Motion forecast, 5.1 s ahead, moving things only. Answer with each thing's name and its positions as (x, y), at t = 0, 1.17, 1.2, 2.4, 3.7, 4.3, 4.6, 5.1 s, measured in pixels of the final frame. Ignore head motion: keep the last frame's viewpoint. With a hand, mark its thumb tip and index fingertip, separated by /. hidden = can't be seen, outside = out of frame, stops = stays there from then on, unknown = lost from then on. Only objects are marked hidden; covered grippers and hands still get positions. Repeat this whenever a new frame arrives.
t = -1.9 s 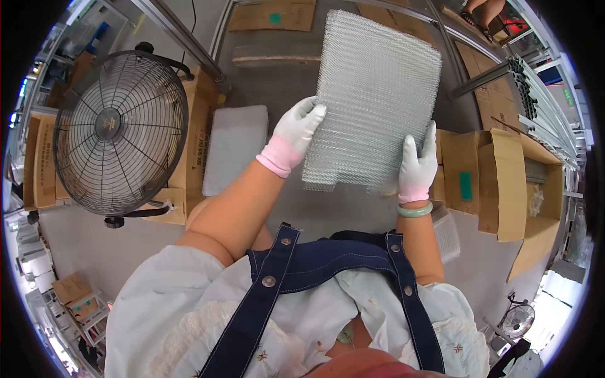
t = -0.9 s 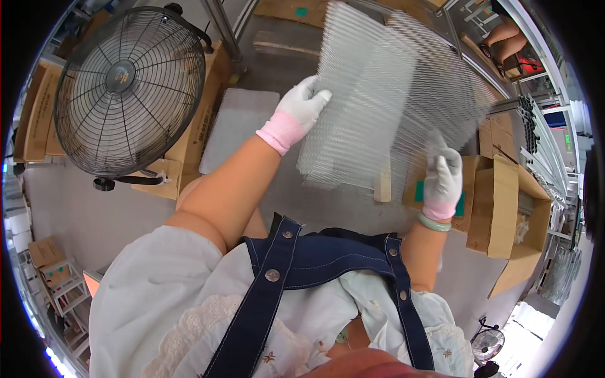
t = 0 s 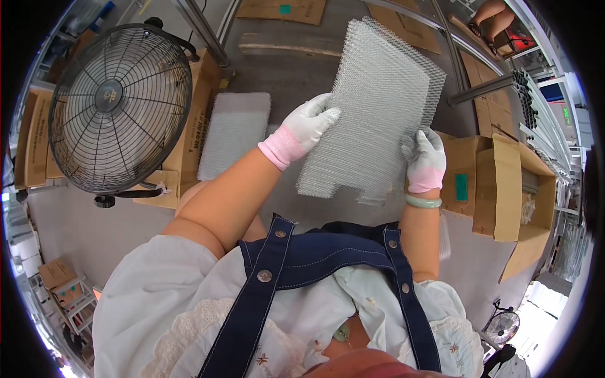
notched metal mesh sheets: (372, 112) (371, 114) (369, 116) (349, 97) (350, 131) (315, 150) (322, 148) (328, 144)
wooden block: (385, 179) (385, 179) (385, 179) (385, 179) hidden (378, 150) (356, 142) (363, 133)
left hand: (340, 111)/(344, 101) (323, 96)/(337, 98) (323, 95)/(336, 98) (320, 100)/(303, 76) (319, 127)/(312, 116) (293, 157)/(278, 148) (311, 151)/(286, 140) (321, 150)/(323, 122)
right hand: (421, 131)/(419, 126) (414, 128)/(421, 122) (414, 127)/(421, 121) (387, 139)/(401, 117) (374, 137)/(396, 134) (375, 163)/(385, 159) (348, 153)/(361, 150) (354, 148)/(375, 129)

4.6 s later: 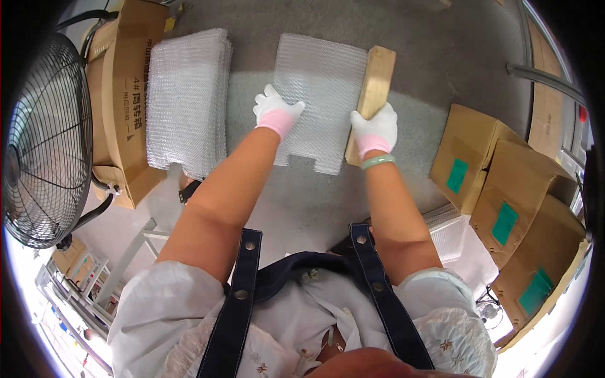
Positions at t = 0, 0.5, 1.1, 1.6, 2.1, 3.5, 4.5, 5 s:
notched metal mesh sheets: (319, 101) (328, 96) (329, 95) (327, 95) (325, 95) (319, 112) (335, 109) (333, 108)
wooden block: (372, 104) (383, 92) (388, 91) (386, 85) (423, 101) (391, 164) (400, 150) (400, 83)
left hand: (301, 106)/(264, 89) (317, 104)/(322, 62) (320, 102)/(331, 64) unknown
right hand: (357, 114)/(379, 110) (368, 108)/(404, 83) (373, 104)/(395, 79) (375, 104)/(397, 77) (387, 120)/(426, 97) (375, 183)/(408, 169) (381, 171)/(406, 154) (387, 109)/(402, 82)

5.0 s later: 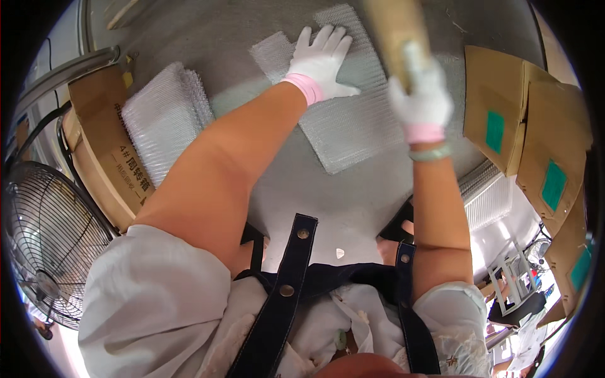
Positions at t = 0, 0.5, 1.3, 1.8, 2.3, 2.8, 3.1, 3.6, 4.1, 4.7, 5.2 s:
notched metal mesh sheets: (336, 93) (338, 91) (336, 95) (334, 140) (332, 143) (344, 161) (423, 208) (493, 259) (467, 200) (503, 227) (503, 227)
wooden block: (402, 43) (395, 65) (417, 114) (403, 108) (429, 93) (430, 106) stops
left hand: (353, 87)/(345, 35) (353, 88)/(348, 36) (352, 90)/(349, 38) (325, 168)/(361, 151) (334, 159)/(361, 136) (314, 153)/(315, 129) (394, 261)/(439, 267) (323, 235)/(368, 211) (321, 227)/(356, 191) (217, 153)/(172, 154) (211, 165)/(176, 151)
right hand: (397, 77)/(405, 41) (400, 107)/(408, 76) (411, 141)/(434, 120) (402, 151)/(416, 126) (415, 119)/(436, 97) (337, 135)/(327, 112) (438, 260)/(436, 253) (496, 267)/(495, 260) (467, 207)/(465, 205) (500, 232)/(497, 232) (267, 230)/(273, 208)

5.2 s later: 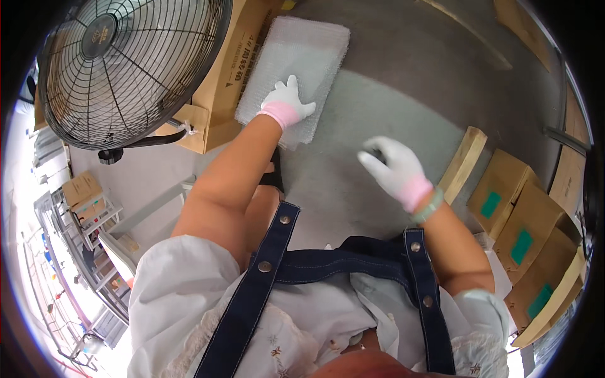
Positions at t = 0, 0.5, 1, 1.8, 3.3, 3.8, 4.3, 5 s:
notched metal mesh sheets: (294, 77) (294, 78) (285, 74) (285, 81) (485, 133) (498, 119) (527, 240) (519, 194)
left hand: (311, 107)/(287, 79) (312, 110)/(287, 78) (290, 105)/(276, 74) (300, 184)/(316, 170) (470, 123)/(440, 59) (451, 109)/(446, 46) (459, 315)/(512, 279) (506, 252)/(531, 193)
right hand: (361, 158)/(367, 151) (312, 124)/(316, 99) (318, 116)/(323, 96) (296, 75)/(297, 79) (489, 194)/(492, 164) (518, 195)/(531, 167) (520, 191)/(508, 169) (536, 196)/(513, 175)

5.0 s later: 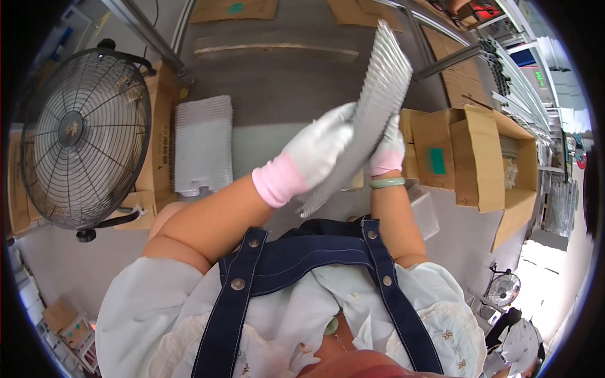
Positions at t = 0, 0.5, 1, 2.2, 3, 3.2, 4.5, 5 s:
wooden block: (357, 180) (357, 180) (357, 180) (327, 116) (336, 102) (331, 107) (324, 145) (361, 166)
notched metal mesh sheets: (371, 118) (320, 102) (306, 106) (293, 131) (292, 134) (290, 134) (290, 134) (299, 158)
left hand: (353, 139)/(353, 104) (288, 86)/(274, 74) (283, 97)/(263, 80) (295, 131)/(284, 100) (296, 141)/(305, 110) (294, 138)/(303, 108) (300, 134)/(303, 102) (310, 176)/(320, 174)
right hand: (397, 113)/(375, 116) (364, 113)/(364, 108) (337, 127)/(352, 131) (321, 143)/(339, 129) (326, 134)/(342, 116) (327, 135)/(341, 117) (313, 170)/(329, 155) (348, 190)/(369, 176)

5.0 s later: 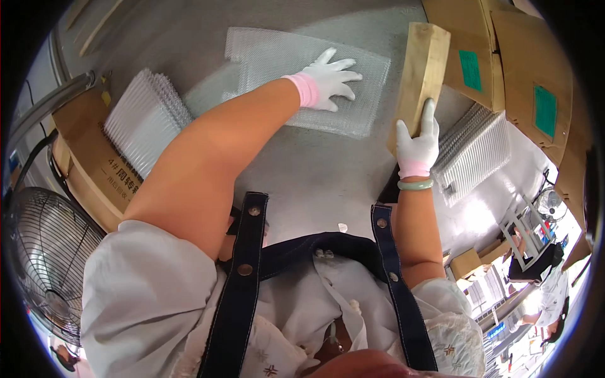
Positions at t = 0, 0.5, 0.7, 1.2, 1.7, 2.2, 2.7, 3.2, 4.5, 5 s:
wooden block: (419, 90) (414, 106) (411, 96) (396, 29) (348, 45) (385, 75) (351, 89) (397, 77) (412, 65) (412, 65)
notched metal mesh sheets: (307, 82) (308, 80) (298, 84) (286, 75) (289, 77) (287, 79) (285, 79) (296, 103) (485, 254) (484, 167)
left hand: (335, 107)/(348, 98) (340, 99)/(352, 74) (327, 81)/(320, 45) (305, 67)/(312, 18) (309, 65)/(317, 16) (307, 69)/(311, 16) (306, 66)/(310, 14) (314, 127)/(341, 103) (394, 231)/(452, 240) (228, 195)/(238, 144)
right hand: (400, 124)/(432, 101) (390, 126)/(425, 116) (385, 130)/(422, 113) (369, 71)/(403, 40) (341, 86)/(353, 56) (357, 124)/(383, 99) (344, 125)/(360, 99) (389, 117)/(408, 90) (499, 278)/(498, 272) (498, 189)/(494, 183)

